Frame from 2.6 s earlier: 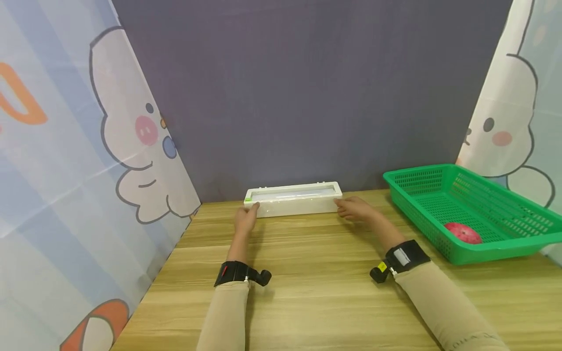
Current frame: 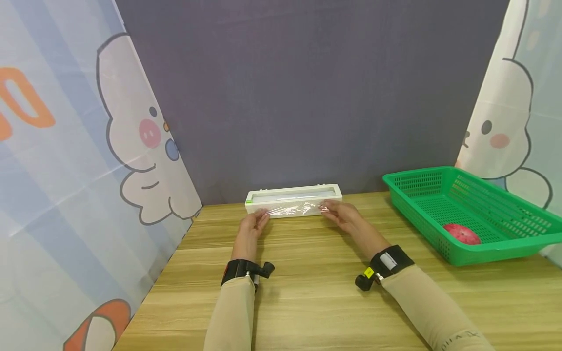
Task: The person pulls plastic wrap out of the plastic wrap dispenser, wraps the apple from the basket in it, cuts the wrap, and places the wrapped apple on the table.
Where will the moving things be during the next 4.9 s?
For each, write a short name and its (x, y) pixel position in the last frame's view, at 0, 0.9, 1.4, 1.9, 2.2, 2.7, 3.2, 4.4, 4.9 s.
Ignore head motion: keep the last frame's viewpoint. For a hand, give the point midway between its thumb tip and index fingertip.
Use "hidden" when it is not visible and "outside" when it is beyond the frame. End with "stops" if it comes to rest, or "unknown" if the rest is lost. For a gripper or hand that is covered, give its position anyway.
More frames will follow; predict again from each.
clear plastic wrap sheet: (294, 208) (294, 206) (295, 202) (294, 199) (293, 197) (293, 193) (292, 191) (292, 184) (291, 181)
left hand: (259, 211) (256, 207) (256, 203) (255, 200) (254, 196) (251, 190) (249, 185) (247, 176) (246, 171)
right hand: (326, 204) (327, 202) (327, 200) (328, 196) (329, 192) (329, 186) (330, 181) (333, 172) (334, 168)

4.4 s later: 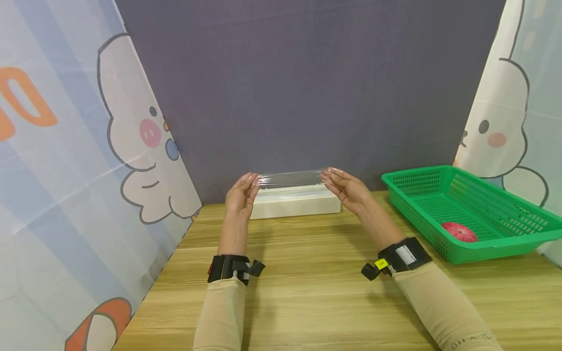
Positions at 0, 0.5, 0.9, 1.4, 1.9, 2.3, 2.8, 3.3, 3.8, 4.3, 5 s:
clear plastic wrap sheet: (292, 183) (291, 181) (291, 178) (291, 175) (289, 172) (289, 169) (289, 169) (287, 171) (288, 171) (290, 191) (293, 225)
left hand: (247, 175) (246, 170) (243, 167) (240, 161) (236, 156) (232, 152) (230, 150) (228, 153) (230, 154) (237, 180) (242, 213)
right hand: (333, 171) (334, 167) (335, 162) (337, 157) (339, 152) (339, 148) (341, 147) (337, 149) (338, 151) (338, 182) (343, 226)

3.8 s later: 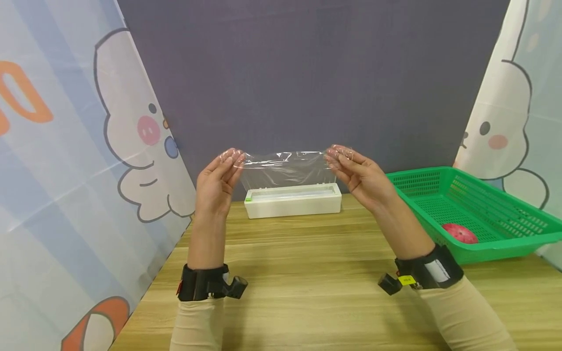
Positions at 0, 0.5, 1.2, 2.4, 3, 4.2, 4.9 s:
clear plastic wrap sheet: (288, 171) (290, 191) (293, 225) (301, 247) (302, 251) stops
left hand: (230, 152) (237, 179) (242, 212) (293, 274) (292, 276) stops
right hand: (339, 151) (339, 182) (343, 227) (344, 261) (347, 248) (336, 271) (335, 276)

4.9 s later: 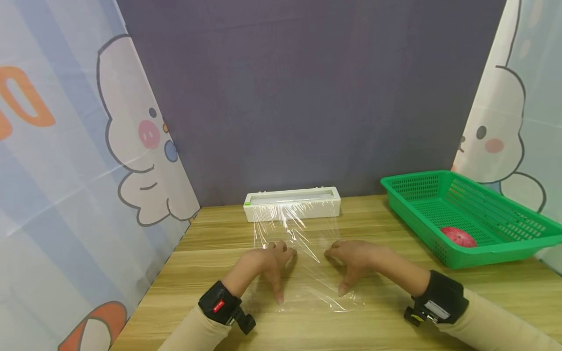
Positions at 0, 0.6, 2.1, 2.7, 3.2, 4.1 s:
left hand: (289, 283) (286, 276) (264, 230) (267, 256) (271, 278) (272, 284)
right hand: (335, 280) (335, 278) (335, 262) (375, 227) (405, 210) unknown

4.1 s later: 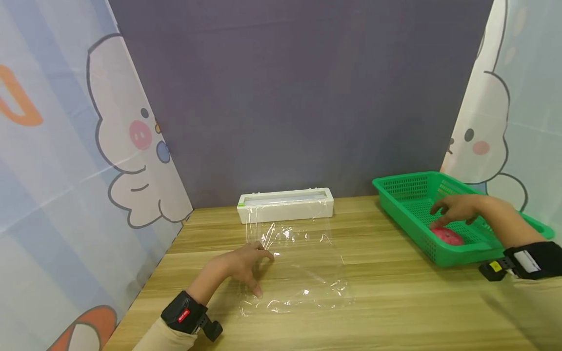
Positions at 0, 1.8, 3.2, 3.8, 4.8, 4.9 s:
red apple: (447, 237) (447, 223) (355, 204) (332, 214) (301, 228) (300, 226)
left hand: (266, 285) (266, 284) (267, 285) (268, 285) (288, 229) (291, 228)

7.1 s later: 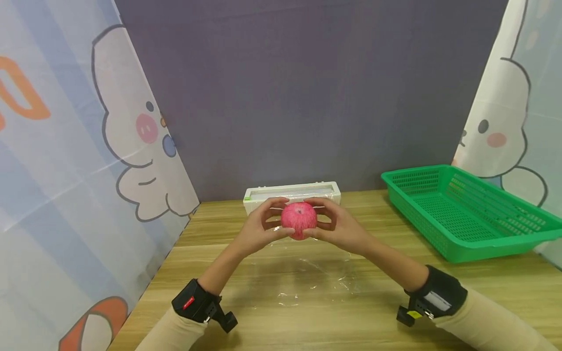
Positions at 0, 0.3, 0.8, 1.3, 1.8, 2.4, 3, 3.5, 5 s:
clear plastic wrap sheet: (299, 254) (299, 254) (299, 254) (299, 254) (299, 254) (299, 254) (299, 254) (299, 254) (299, 243)
red apple: (299, 220) (298, 234) (297, 252) (298, 259) stops
left hand: (291, 220) (292, 235) (291, 254) (292, 262) (290, 265) (278, 263) (267, 289) (253, 316) (244, 286)
right hand: (304, 220) (303, 236) (301, 254) (301, 262) (301, 264) (317, 259) (334, 276) (357, 309) (354, 281)

